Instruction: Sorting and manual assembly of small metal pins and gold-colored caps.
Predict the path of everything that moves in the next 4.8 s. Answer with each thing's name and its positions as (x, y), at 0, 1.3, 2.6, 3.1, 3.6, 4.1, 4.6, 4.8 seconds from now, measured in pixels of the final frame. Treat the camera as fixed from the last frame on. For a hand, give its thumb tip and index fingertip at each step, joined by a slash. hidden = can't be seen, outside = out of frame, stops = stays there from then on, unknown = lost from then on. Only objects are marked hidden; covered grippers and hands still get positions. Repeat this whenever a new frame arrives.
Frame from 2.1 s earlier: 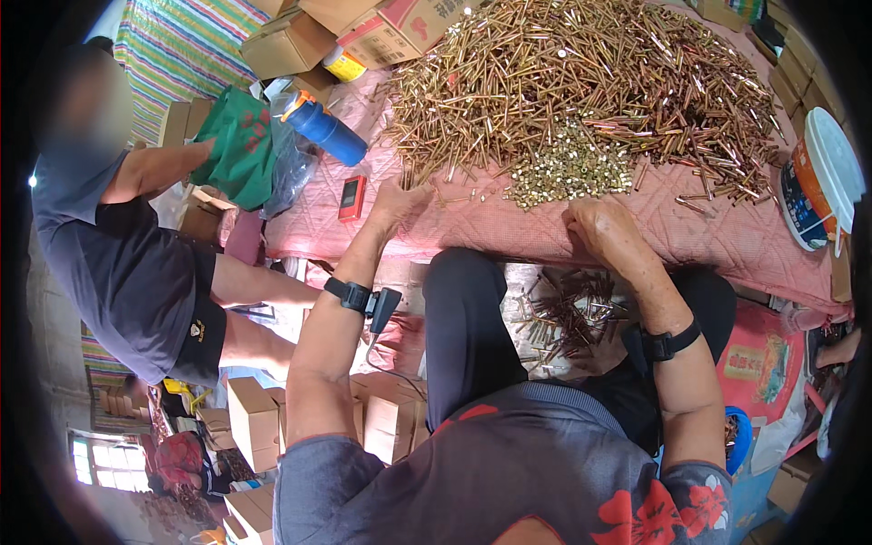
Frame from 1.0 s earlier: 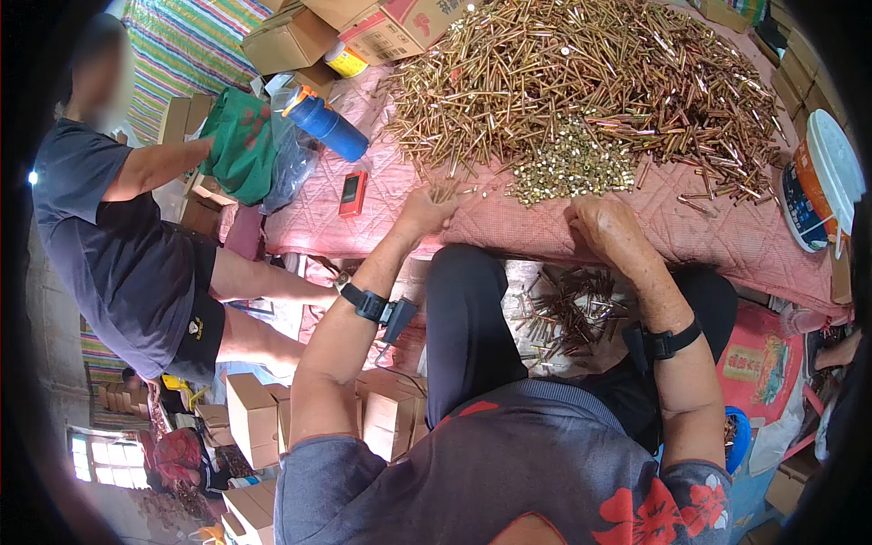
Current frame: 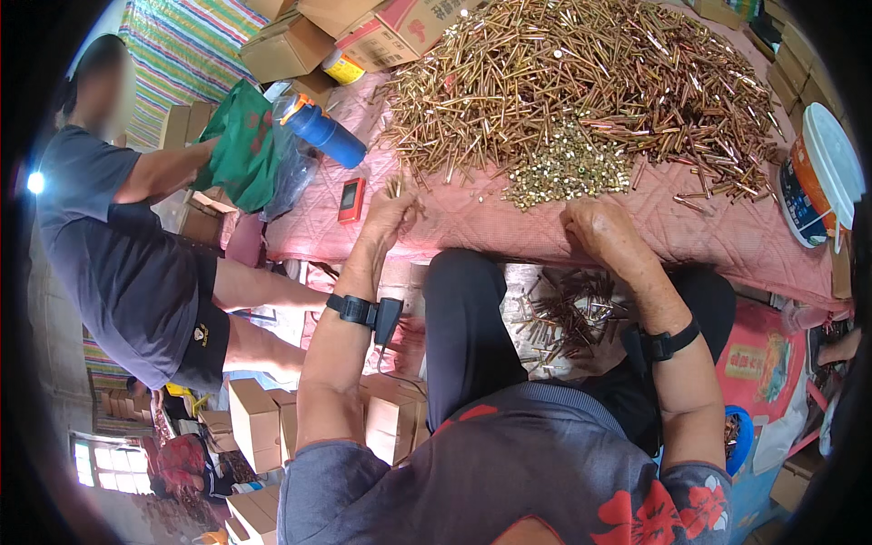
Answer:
bunch of thin metal pins: (399, 189) (395, 193) (399, 199) (496, 181) (517, 195) (516, 193) (521, 196) (525, 198)
brass-colored metal tube: hidden hidden hidden hidden hidden (600, 146) (594, 137) (580, 184)
left hand: (417, 192)/(416, 195) (405, 185)/(406, 186) (414, 190)/(416, 192) (517, 172)/(523, 168) (538, 199)/(539, 194) (540, 202)/(539, 196) (544, 208)/(543, 202) (549, 212)/(548, 210)
right hand: (577, 224)/(580, 222) (572, 224)/(570, 220) (584, 212)/(589, 210) (633, 168)/(628, 164) (628, 141)/(617, 120) (619, 156)/(618, 150) (608, 159)/(609, 160) (608, 161)/(606, 163)

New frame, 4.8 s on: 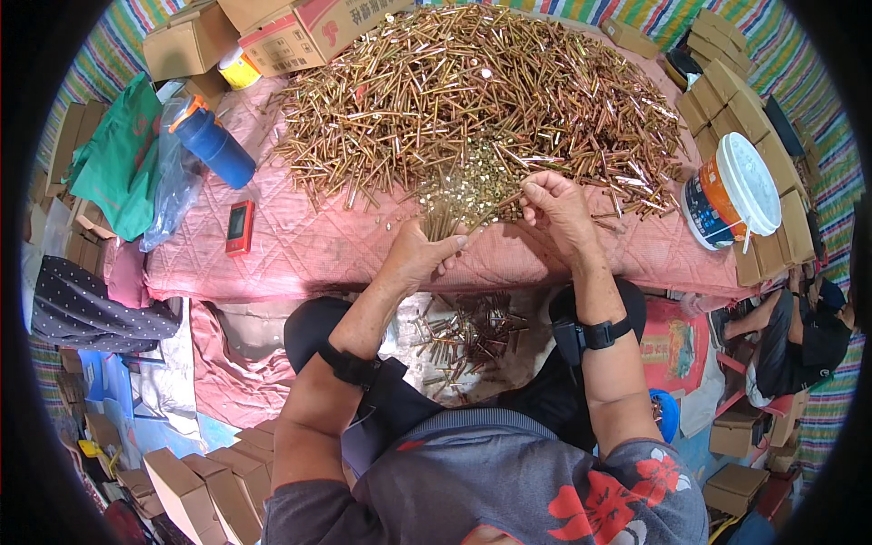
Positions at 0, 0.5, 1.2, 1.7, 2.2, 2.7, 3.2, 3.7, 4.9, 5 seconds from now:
brass-colored metal tube: (497, 208) (488, 224) hidden hidden (471, 220) (477, 228) (481, 227) (482, 230) hidden hidden
left hand: (465, 238)/(462, 235) (469, 240)/(466, 234) (451, 220)/(449, 216) (454, 222)/(452, 218) (462, 227)/(460, 224) (467, 235)/(465, 234) (468, 237)/(466, 233) (469, 238)/(466, 234) (470, 245)/(471, 248) (470, 242)/(470, 243)
right hand: (528, 186)/(525, 187) (510, 202)/(509, 206) (493, 228)/(494, 223) (493, 221)/(493, 218) (503, 200)/(501, 193) (499, 209)/(497, 201) (496, 212)/(500, 211) (501, 215)/(503, 217) (527, 193)/(521, 183) (527, 183)/(527, 179)

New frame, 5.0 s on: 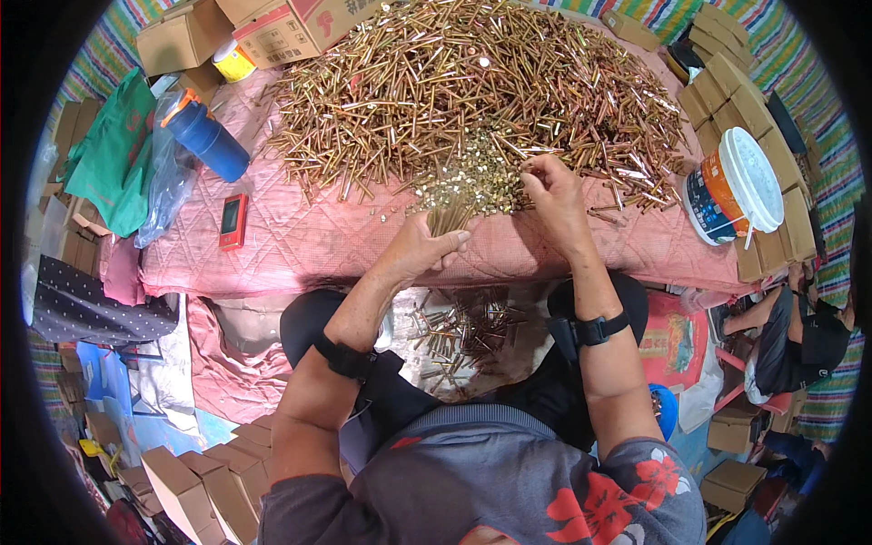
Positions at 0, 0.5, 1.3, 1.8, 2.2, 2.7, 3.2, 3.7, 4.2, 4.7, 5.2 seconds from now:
bunch of thin metal pins: (447, 219) (444, 219) (427, 207) (434, 208) (436, 210) (439, 215) (439, 220) (437, 222) (437, 224) stops
brass-colored metal tube: (510, 169) (485, 209) hidden hidden hidden (479, 219) (481, 226) (479, 225) (478, 227) (477, 227) (479, 236)
left hand: (468, 234)/(468, 235) (472, 233)/(468, 230) (455, 216)/(452, 208) (458, 220)/(457, 215) (461, 222)/(458, 216) (468, 229)/(465, 225) (467, 237)/(465, 230) (467, 237)/(465, 234) (465, 236)/(464, 231) (465, 238)/(465, 235) (465, 244)/(465, 240)
right hand: (526, 174)/(526, 170) (507, 188)/(503, 189) (523, 205)/(523, 204) (507, 215)/(509, 207) (511, 203)/(511, 199) (501, 200)/(496, 191) (499, 215)/(493, 208) (496, 214)/(494, 213) (491, 212)/(495, 215) (489, 207)/(493, 210) (490, 222)/(494, 220)

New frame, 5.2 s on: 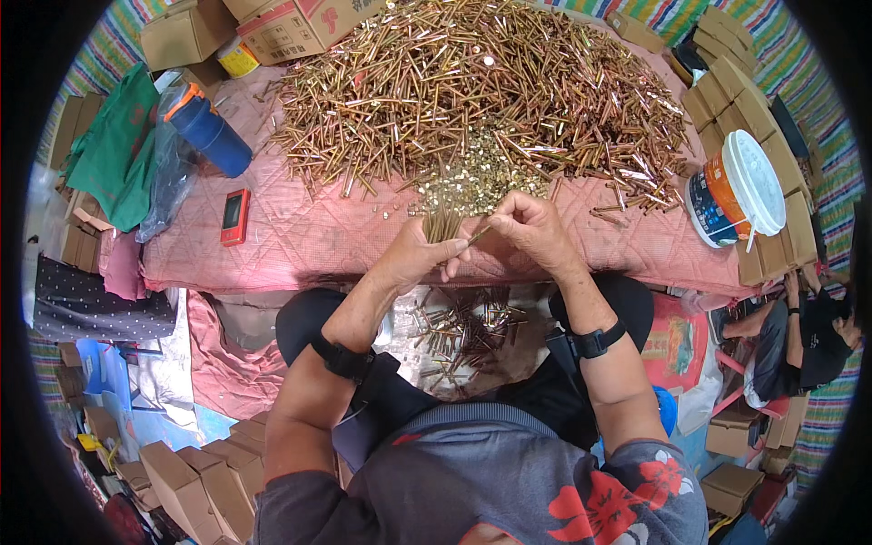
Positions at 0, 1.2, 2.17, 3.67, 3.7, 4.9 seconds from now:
brass-colored metal tube: (480, 234) hidden (464, 223) (475, 223) stops
right hand: (491, 220)/(495, 218) (515, 182)/(511, 178) (475, 228)/(474, 224) (496, 214)/(489, 206) stops

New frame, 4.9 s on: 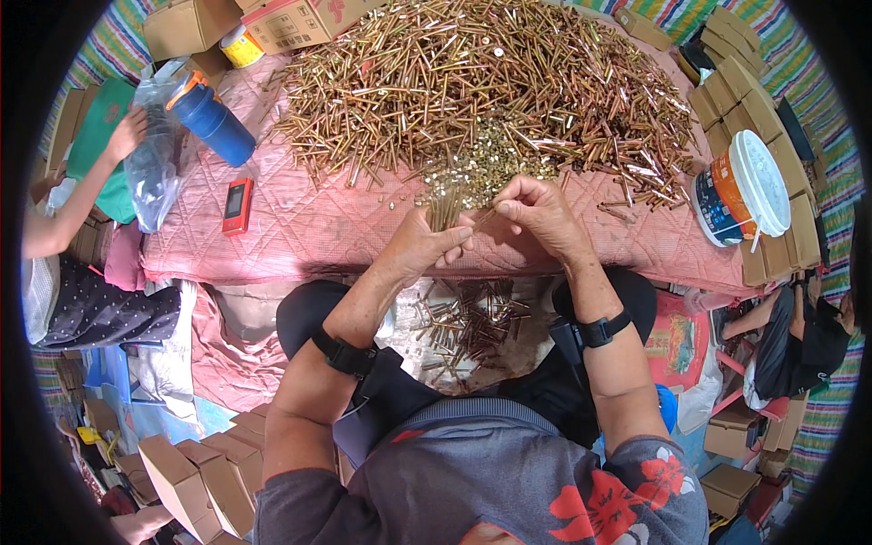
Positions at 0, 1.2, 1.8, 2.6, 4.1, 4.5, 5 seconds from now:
bunch of thin metal pins: (443, 214) (445, 215) (456, 228) (440, 210) (426, 197) (426, 199) (434, 205)
brass-colored metal tube: (484, 217) (482, 225) (496, 246) hidden hidden hidden hidden
brass-colored metal tube: hidden hidden hidden (549, 163) (467, 195) (466, 195) (478, 206)
left hand: (472, 231)/(470, 228) (471, 234)/(469, 234) (480, 248)/(480, 247) (464, 221)/(464, 217) (455, 205)/(455, 199) (456, 206)/(455, 200) (462, 217)/(462, 213)
right hand: (500, 208)/(497, 205) (492, 207)/(499, 208) (517, 201)/(520, 199) (564, 179)/(576, 162) (507, 197)/(509, 196) (494, 209)/(492, 200) (503, 200)/(498, 193)

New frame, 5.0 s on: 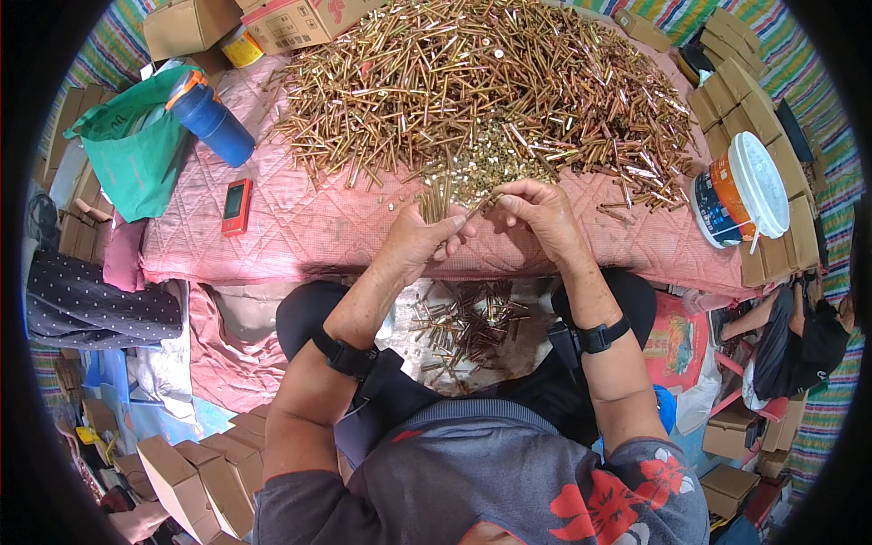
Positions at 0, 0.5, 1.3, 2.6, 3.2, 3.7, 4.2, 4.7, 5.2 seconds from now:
brass-colored metal tube: hidden hidden hidden (559, 158) (511, 186) (492, 205) (487, 207) (482, 209) (476, 211)
right hand: (503, 201)/(498, 194) (501, 204)/(494, 199) (494, 205)/(494, 204) (559, 176)/(562, 172) (528, 184)/(525, 179) (515, 193)/(511, 191) (498, 197)/(496, 196) (490, 209)/(492, 205) (497, 202)/(489, 193)

